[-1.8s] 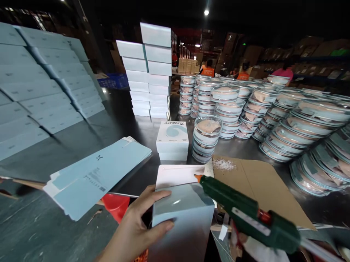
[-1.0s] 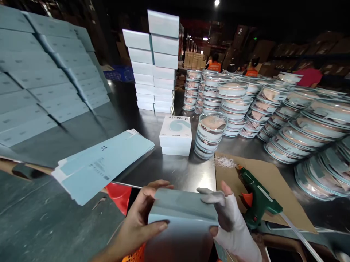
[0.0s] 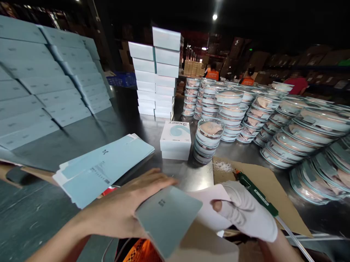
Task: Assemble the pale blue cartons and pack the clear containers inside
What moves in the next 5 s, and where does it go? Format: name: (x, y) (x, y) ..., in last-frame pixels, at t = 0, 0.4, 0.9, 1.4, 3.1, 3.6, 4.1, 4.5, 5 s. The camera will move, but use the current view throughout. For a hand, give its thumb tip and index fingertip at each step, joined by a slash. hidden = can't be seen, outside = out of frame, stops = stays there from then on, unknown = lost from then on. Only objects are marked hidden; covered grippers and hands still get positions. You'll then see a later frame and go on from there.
green hot glue gun: (256, 194) (256, 194) (256, 194) (256, 194) (209, 187) (236, 188) (254, 189) stops
pale blue carton: (183, 226) (160, 193) (186, 188) (179, 185) (184, 184) (183, 184) (184, 182) (184, 183) (181, 183)
clear round container: (211, 129) (212, 130) (200, 148) (178, 180) hidden hidden hidden hidden hidden
left hand: (154, 241)/(168, 191) (141, 192)/(151, 176) (166, 201)/(171, 166) unknown
right hand: (224, 201)/(198, 196) (213, 126)/(216, 128) unknown

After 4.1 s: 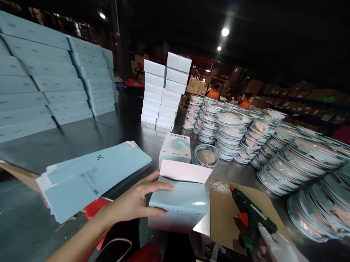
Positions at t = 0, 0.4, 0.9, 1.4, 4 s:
pale blue carton: (180, 200) (180, 203) (178, 203) (201, 171) (180, 122)
left hand: (165, 211)/(173, 190) (167, 208)/(167, 183) (167, 212)/(174, 200) (156, 176)/(157, 158) (133, 144)/(137, 141)
right hand: (260, 215)/(258, 220) (201, 209)/(211, 169) (191, 214)/(185, 203) (212, 188)/(212, 177) (191, 127)/(187, 111)

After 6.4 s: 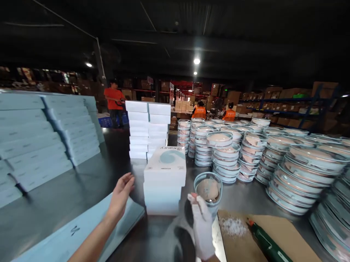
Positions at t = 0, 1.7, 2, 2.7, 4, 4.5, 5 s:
green hot glue gun: (268, 244) hidden hidden outside hidden hidden outside

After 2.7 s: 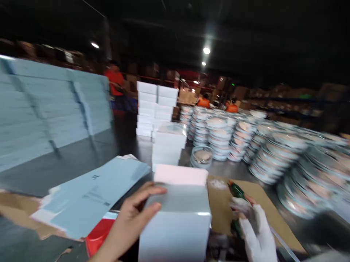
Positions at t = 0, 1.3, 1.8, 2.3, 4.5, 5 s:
green hot glue gun: (238, 200) hidden hidden (262, 214) (243, 206) (243, 206)
pale blue carton: (176, 218) (189, 225) (190, 237) (191, 251) hidden (197, 206)
left hand: (165, 204)/(168, 197) (176, 240)/(179, 216) unknown

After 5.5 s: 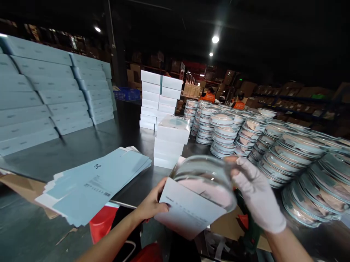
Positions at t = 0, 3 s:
pale blue carton: (191, 207) (184, 199)

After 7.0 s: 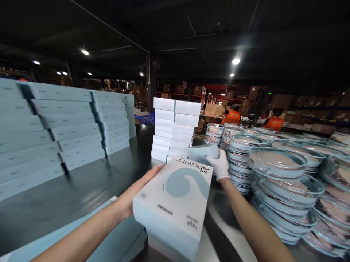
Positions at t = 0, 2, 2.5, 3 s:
pale blue carton: (175, 198) (177, 175) stops
left hand: (161, 164)/(172, 169) (99, 220)/(99, 209) (114, 219)/(132, 207) (134, 215)/(137, 201)
right hand: (209, 151)/(217, 147) outside/(228, 238) outside/(190, 243) unknown

